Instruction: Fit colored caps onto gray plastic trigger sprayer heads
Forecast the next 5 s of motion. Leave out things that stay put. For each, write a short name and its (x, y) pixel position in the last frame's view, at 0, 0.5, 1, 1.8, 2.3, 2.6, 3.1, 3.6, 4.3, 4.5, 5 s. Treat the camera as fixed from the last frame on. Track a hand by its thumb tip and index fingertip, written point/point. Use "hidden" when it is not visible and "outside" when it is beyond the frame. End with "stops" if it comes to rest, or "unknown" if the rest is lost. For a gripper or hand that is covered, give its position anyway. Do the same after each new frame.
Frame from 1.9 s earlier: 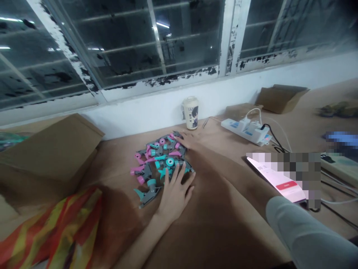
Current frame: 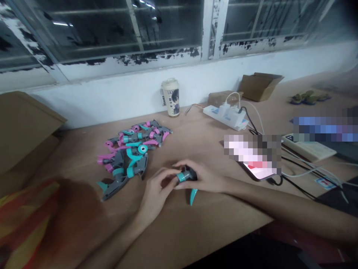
small white ring gasket: hidden hidden hidden hidden hidden (176, 170) (181, 176) (182, 175) (184, 172) (184, 175) (182, 178)
left hand: (177, 179)/(181, 175) (183, 184)/(180, 177) (184, 181)/(176, 177) (185, 180)/(180, 177) (179, 180)/(184, 181) (174, 174)/(177, 174) (180, 175)/(179, 182) (182, 179)/(179, 180) (179, 181)/(184, 179) (181, 187)/(185, 181) (180, 185)/(181, 177)
right hand: (180, 188)/(176, 167) (183, 192)/(180, 178) (182, 191)/(184, 180) (183, 188)/(189, 179) (186, 181)/(189, 178) (183, 181)/(190, 175) (185, 186)/(179, 170) (185, 187)/(179, 170) (187, 183)/(182, 167) (187, 185)/(181, 168) (185, 187)/(178, 171)

